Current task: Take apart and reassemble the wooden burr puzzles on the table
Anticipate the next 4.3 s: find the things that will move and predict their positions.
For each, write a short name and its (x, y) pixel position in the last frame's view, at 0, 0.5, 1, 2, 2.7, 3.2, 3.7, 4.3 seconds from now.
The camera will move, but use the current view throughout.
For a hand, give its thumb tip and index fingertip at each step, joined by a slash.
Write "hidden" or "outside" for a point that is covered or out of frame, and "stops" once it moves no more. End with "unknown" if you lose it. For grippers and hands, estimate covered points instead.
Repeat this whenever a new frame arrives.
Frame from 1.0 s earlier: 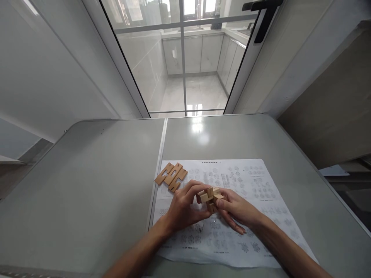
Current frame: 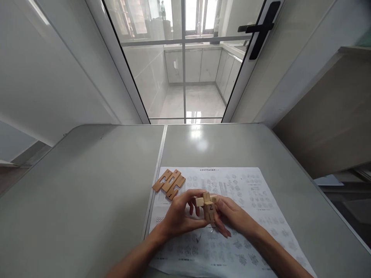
light wooden burr puzzle: (208, 206) (206, 207) (206, 206) (253, 169) (254, 169) stops
flat wooden piece with side notch: (162, 181) (162, 181) (162, 181) hidden hidden (178, 180) (180, 182) (181, 183)
flat wooden piece with closed slot: (171, 181) (171, 181) (171, 181) (176, 176) (187, 182) (188, 184) (191, 187) (191, 187)
flat wooden piece with T-notch: (176, 188) (176, 188) (176, 188) (180, 184) (189, 192) (190, 194) (191, 200) (191, 200)
left hand: (209, 221)/(206, 195) (210, 224)/(206, 196) (206, 213)/(205, 195) (184, 185)/(173, 170) (192, 192)/(185, 175) (182, 183)/(177, 174) (183, 185)/(178, 181) (185, 186)/(180, 189)
right hand: (213, 199)/(201, 206) (212, 201)/(217, 213) (212, 197)/(217, 213) (248, 173)/(251, 172) (251, 172)/(250, 172) (245, 176)/(247, 174) stops

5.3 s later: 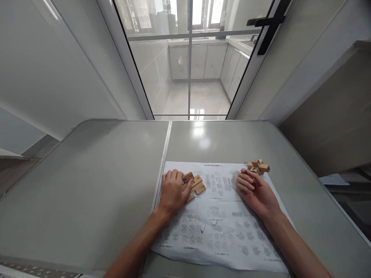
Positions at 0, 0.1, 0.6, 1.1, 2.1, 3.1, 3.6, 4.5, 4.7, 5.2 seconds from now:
flat wooden piece with side notch: (187, 177) (187, 177) (188, 177) (180, 170) (164, 192) (177, 184) (176, 177) stops
flat wooden piece with closed slot: (195, 181) (195, 181) (195, 181) (195, 181) (195, 181) (195, 181) (194, 184) (190, 175) (193, 177) (193, 177)
flat wooden piece with T-notch: (197, 191) (197, 191) (197, 191) (197, 191) (191, 205) (202, 200) (204, 174) (201, 177) (196, 180) (196, 181)
left hand: (190, 179)/(185, 182) (190, 179)/(185, 183) (189, 177)/(187, 182) (178, 169)/(180, 179) (173, 171)/(185, 180) (182, 175)/(181, 177) (196, 187)/(190, 183) (191, 178)/(194, 181) (193, 183)/(197, 176) (192, 186)/(195, 166)
right hand: (245, 173)/(250, 172) (245, 172)/(250, 172) (245, 172)/(249, 172) (242, 171)/(243, 175) (199, 203)/(198, 201) (208, 196)/(215, 207) (210, 172)/(210, 181) (206, 177)/(208, 187) (203, 181)/(206, 190) (202, 182)/(205, 190)

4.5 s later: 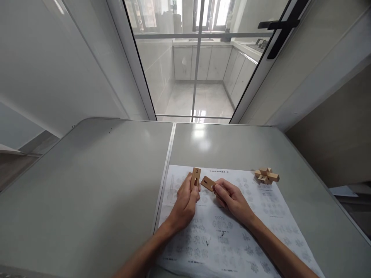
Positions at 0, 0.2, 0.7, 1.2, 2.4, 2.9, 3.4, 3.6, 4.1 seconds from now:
flat wooden piece with closed slot: (195, 180) (198, 182) (198, 182) (199, 183) (204, 184) (204, 183) (210, 179) (210, 179) (213, 178)
flat wooden piece with T-notch: (210, 185) (206, 189) (205, 189) (205, 189) (196, 183) (199, 185) (206, 176) (206, 176) (209, 175)
left hand: (198, 185)/(201, 188) (200, 190)/(204, 182) (198, 193)/(202, 172) (198, 192)/(202, 172) (202, 197)/(201, 172) (202, 196)/(206, 174) (206, 200)/(210, 178) (206, 200)/(210, 179) (204, 198)/(210, 181)
right hand: (215, 185)/(216, 195) (211, 188)/(214, 197) (210, 189)/(212, 198) (212, 187)/(209, 195) (208, 191)/(209, 199) (208, 192)/(209, 200) (216, 184)/(213, 192) (216, 184)/(214, 191) (218, 182)/(216, 190)

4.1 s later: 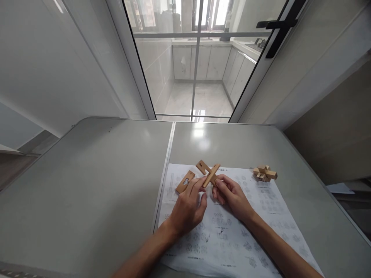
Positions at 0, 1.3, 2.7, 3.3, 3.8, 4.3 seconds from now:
flat wooden piece with side notch: (185, 182) (200, 178) (207, 181) (205, 182) (212, 186) (214, 189)
flat wooden piece with closed slot: (212, 175) (216, 170) (212, 177) (213, 178) (210, 190) (208, 194)
flat wooden piece with T-notch: (208, 172) (214, 167) (209, 177) (210, 177) (209, 181) (209, 187)
left hand: (203, 195)/(208, 178) (194, 183)/(199, 182) (196, 185)/(205, 178) (198, 184)/(200, 180) (207, 187)/(204, 189) (208, 189)/(204, 191)
right hand: (217, 179)/(215, 187) (221, 174)/(220, 183) (215, 183)/(215, 192) (215, 186)/(214, 195) (216, 194)/(209, 200) (213, 198)/(210, 208)

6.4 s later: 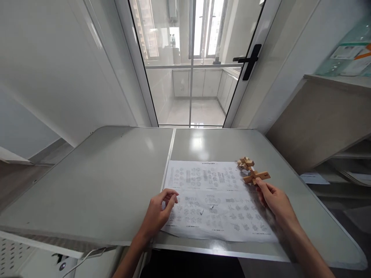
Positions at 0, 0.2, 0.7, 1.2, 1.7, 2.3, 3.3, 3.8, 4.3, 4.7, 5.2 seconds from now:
left hand: (177, 196)/(178, 199) (173, 200)/(174, 203) (174, 200)/(175, 202) (174, 200)/(176, 202) (175, 200)/(177, 202) (179, 176)/(182, 178) (184, 167)/(186, 169) stops
right hand: (254, 180)/(257, 193) (253, 186)/(256, 202) (233, 206)/(238, 221) (231, 206)/(236, 220) (230, 205)/(235, 219) (228, 163)/(227, 162) (238, 161)/(234, 162) (242, 161)/(236, 161) stops

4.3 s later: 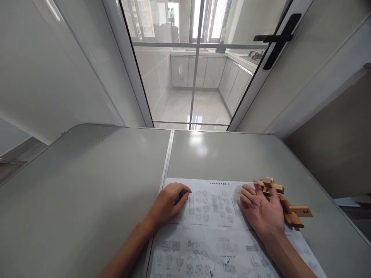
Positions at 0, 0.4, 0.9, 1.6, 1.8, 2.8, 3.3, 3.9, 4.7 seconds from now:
light wooden burr puzzle: (269, 187) (269, 187) (269, 187) (269, 186) (269, 187) (242, 186) (214, 217) (207, 218) (205, 218)
left hand: (187, 195)/(191, 196) (187, 194)/(191, 195) (187, 194)/(191, 195) (187, 194)/(191, 195) (187, 194)/(191, 195) (187, 195)/(191, 198) (213, 239)/(214, 203) (209, 233)/(208, 211) (205, 233)/(205, 212)
right hand: (268, 187)/(260, 186) (265, 186)/(260, 185) (265, 187)/(259, 185) (267, 188)/(262, 188) (268, 189)/(262, 188) (244, 192)/(239, 208) (217, 225)/(226, 236) (215, 219)/(219, 227) (213, 222)/(210, 223)

